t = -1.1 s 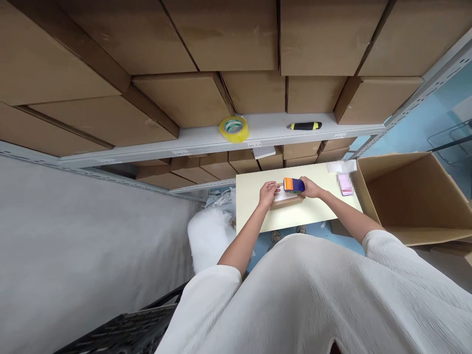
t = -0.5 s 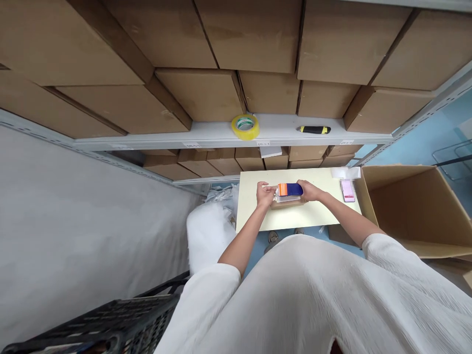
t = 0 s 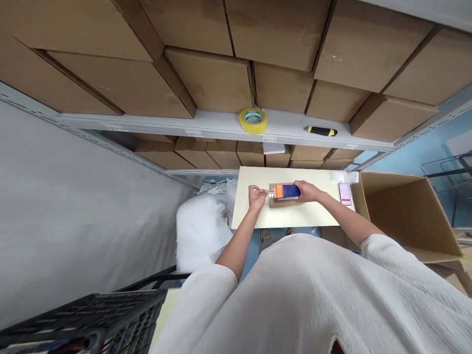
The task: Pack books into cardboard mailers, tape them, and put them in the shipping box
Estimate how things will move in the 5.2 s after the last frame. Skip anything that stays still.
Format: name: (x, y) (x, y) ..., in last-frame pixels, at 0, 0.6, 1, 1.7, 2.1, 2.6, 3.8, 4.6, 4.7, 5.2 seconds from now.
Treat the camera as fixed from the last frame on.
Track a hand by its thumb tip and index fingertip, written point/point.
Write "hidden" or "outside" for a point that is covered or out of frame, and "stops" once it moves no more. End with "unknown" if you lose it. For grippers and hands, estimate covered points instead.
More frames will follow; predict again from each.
orange and blue tape dispenser: (288, 191) (291, 189) (291, 189) (293, 189) (295, 190) (328, 188) (312, 189) (330, 177) (333, 175) (295, 130)
left hand: (264, 191)/(254, 188) (262, 195)/(253, 193) (270, 195)/(264, 192) (284, 206)/(282, 183) stops
right hand: (301, 198)/(296, 189) (303, 193)/(299, 187) (304, 193)/(299, 187) (303, 194)/(298, 187) (308, 195)/(302, 188) (340, 192)/(335, 187) (321, 194)/(315, 186) unknown

